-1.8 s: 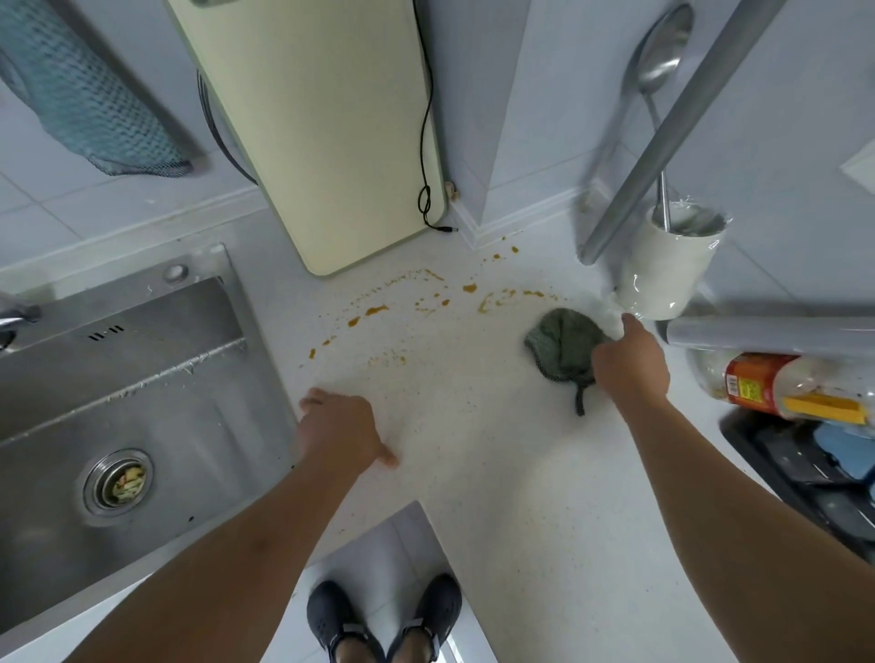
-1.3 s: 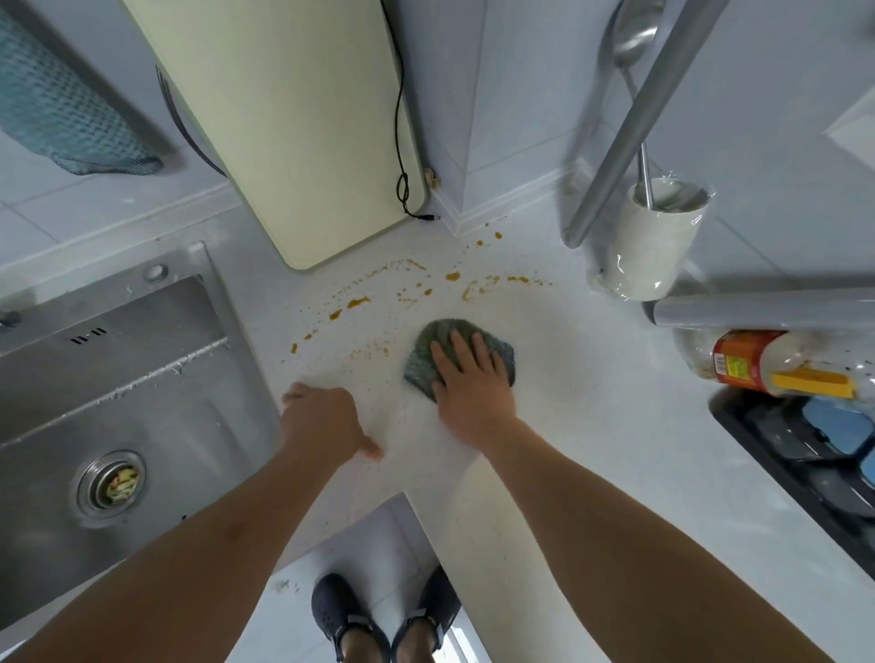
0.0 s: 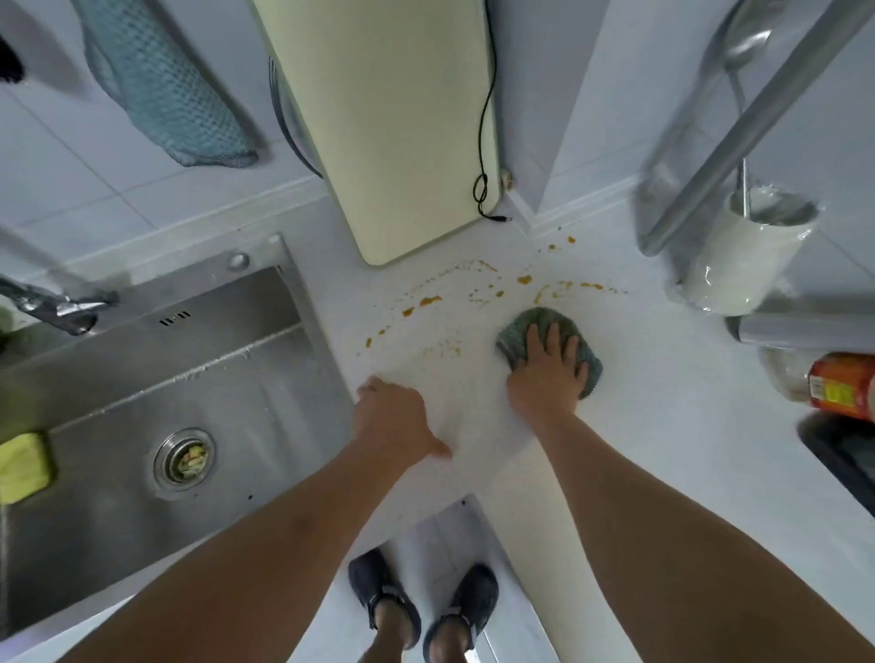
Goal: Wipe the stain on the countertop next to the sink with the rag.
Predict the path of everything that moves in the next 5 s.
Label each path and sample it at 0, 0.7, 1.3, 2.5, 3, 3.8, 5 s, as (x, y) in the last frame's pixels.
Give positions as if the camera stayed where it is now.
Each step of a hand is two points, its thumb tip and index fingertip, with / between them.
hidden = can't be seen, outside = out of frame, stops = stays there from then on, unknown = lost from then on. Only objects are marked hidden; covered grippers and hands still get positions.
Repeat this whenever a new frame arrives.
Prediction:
gray-green rag: (547, 349) (521, 340) (410, 288) (530, 335) (589, 347) (581, 313) (475, 304)
left hand: (456, 454)/(395, 412) (373, 406)/(331, 330) (374, 404)/(333, 328) (378, 404)/(359, 311) (448, 367)/(386, 288) stops
right hand: (524, 361)/(538, 322) (513, 364)/(515, 333) (400, 305)/(398, 277) (514, 356)/(508, 326) (580, 373)/(567, 337) (571, 343)/(564, 311) (450, 328)/(450, 292)

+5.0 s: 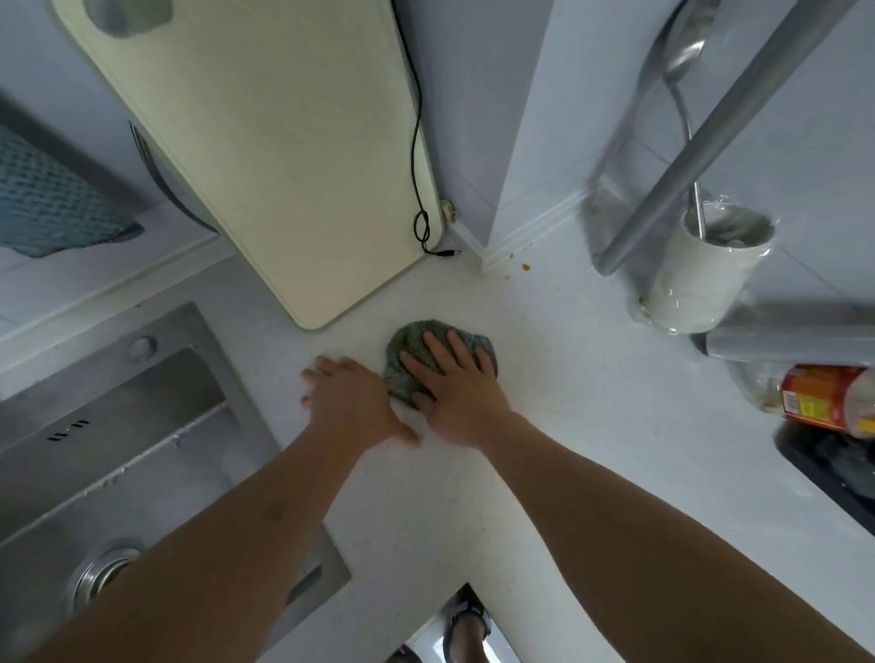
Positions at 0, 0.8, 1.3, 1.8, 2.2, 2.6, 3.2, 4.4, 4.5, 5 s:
gray-green rag: (437, 360) (505, 403) (583, 363) (521, 274) (578, 309) (505, 358) (435, 344) (453, 390) (403, 403) (622, 460)
left hand: (424, 442)/(336, 354) (422, 444)/(344, 350) (443, 420)/(409, 333) (439, 416)/(408, 330) (441, 415)/(408, 329) (444, 416)/(409, 327) (429, 405)/(395, 363) (373, 483)/(351, 395) (373, 476)/(338, 383) (465, 541)/(446, 435)
right hand: (413, 392)/(407, 349) (477, 433)/(476, 387) (571, 394)/(577, 344) (503, 293)/(510, 256) (547, 326)/(551, 296) (475, 388)/(474, 343) (409, 385)/(396, 344) (409, 408)/(427, 365) (360, 436)/(367, 386) (578, 476)/(605, 433)

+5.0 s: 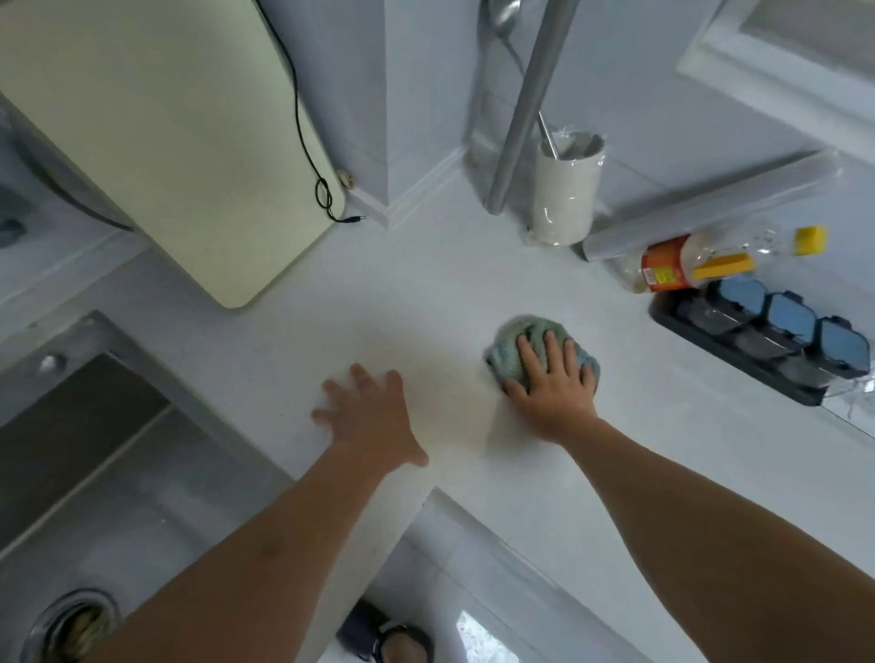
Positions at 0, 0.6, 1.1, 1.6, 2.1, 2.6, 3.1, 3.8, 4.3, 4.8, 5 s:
gray-green rag: (541, 355) (492, 318) (564, 395) (710, 525) (540, 456) (471, 501) (517, 466) outside outside outside outside
left hand: (427, 455)/(390, 373) (427, 455)/(389, 368) (430, 452)/(409, 382) (495, 533)/(474, 506) (363, 549)/(353, 514) (344, 547)/(346, 534) (351, 554)/(349, 551) outside/(654, 605) outside/(680, 658) outside outside
right hand: (511, 379)/(525, 339) (466, 339)/(474, 305) (540, 418)/(542, 379) (695, 570)/(687, 495) (509, 479)/(509, 433) (490, 550)/(451, 508) (519, 495)/(504, 468) outside outside outside outside

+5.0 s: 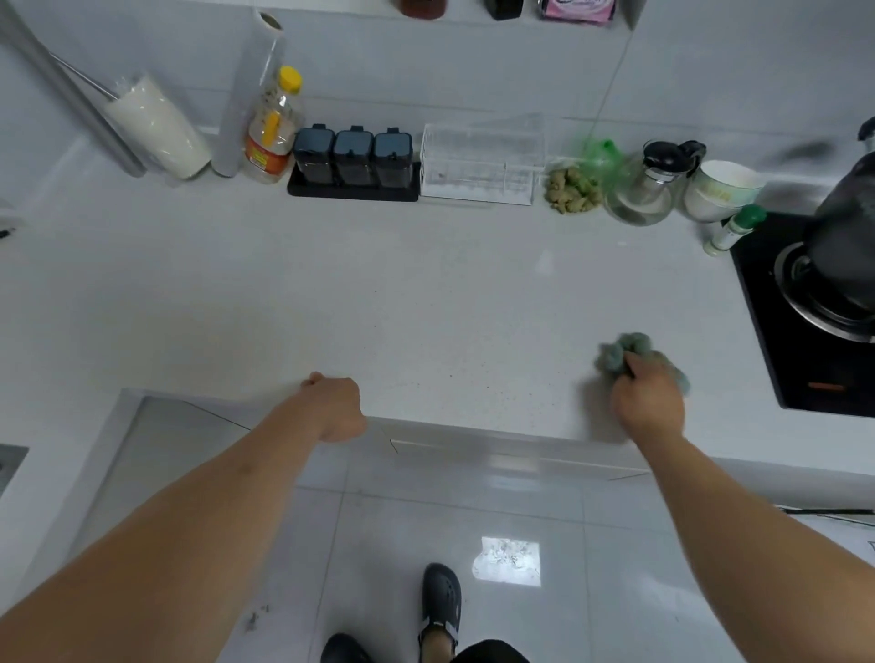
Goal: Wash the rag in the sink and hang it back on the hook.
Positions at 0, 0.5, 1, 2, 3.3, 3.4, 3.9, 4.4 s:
gray-green rag: (638, 361) (398, 373) (16, 494) outside outside outside outside outside
left hand: (341, 419)/(335, 424) (296, 463)/(289, 400) outside outside outside outside outside outside
right hand: (626, 378)/(617, 365) (393, 418)/(374, 381) (27, 489)/outside outside outside outside outside outside

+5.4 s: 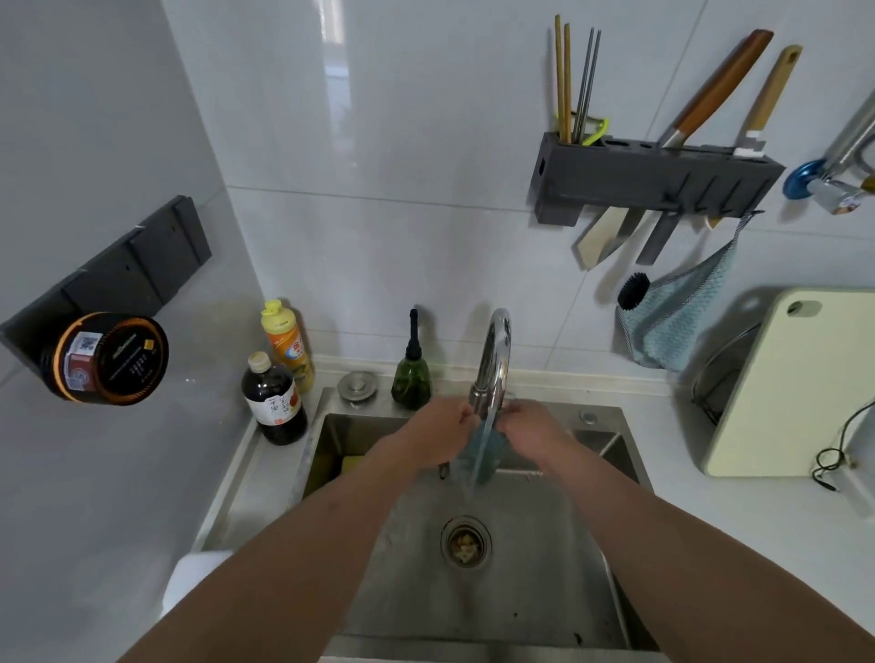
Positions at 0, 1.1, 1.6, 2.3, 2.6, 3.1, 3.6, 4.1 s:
gray-green rag: (481, 451) (481, 455) (496, 460) (496, 460) (459, 464) (453, 474) (497, 455) (466, 450)
left hand: (471, 417)/(469, 433) (490, 433)/(491, 450) (494, 437)/(497, 436) (477, 432)/(484, 440) (456, 478)/(443, 484) (442, 518)/(441, 513) (481, 433)/(499, 440) (463, 451)/(442, 422)
right hand: (501, 428)/(491, 428) (498, 402)/(481, 414) (498, 449)/(496, 452) (498, 450)/(492, 451) (495, 429)/(480, 426) (465, 415)/(467, 425) (513, 448)/(505, 461) (456, 437)/(448, 431)

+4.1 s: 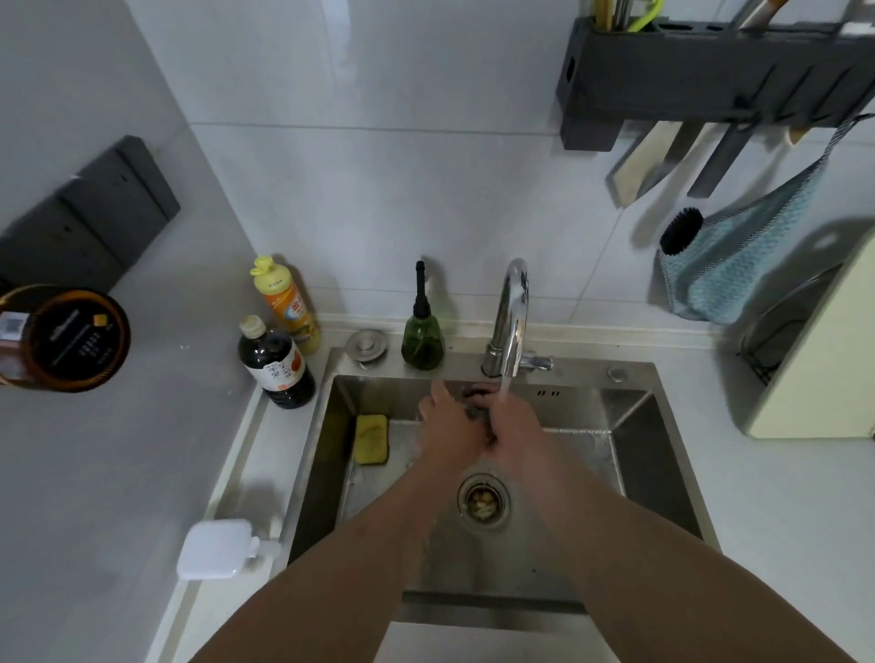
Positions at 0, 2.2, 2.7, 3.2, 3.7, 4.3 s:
gray-green rag: (479, 416) hidden hidden (507, 405) (516, 449) (497, 426)
left hand: (476, 416)/(453, 386) (498, 385)/(503, 397) (493, 386)/(516, 390) (507, 396)/(515, 390) (520, 428)/(531, 430) (491, 407)/(499, 403)
right hand: (468, 403)/(459, 396) (492, 387)/(477, 392) (493, 384)/(478, 395) (498, 420)/(494, 383) (563, 391)/(557, 375) (518, 368)/(513, 381)

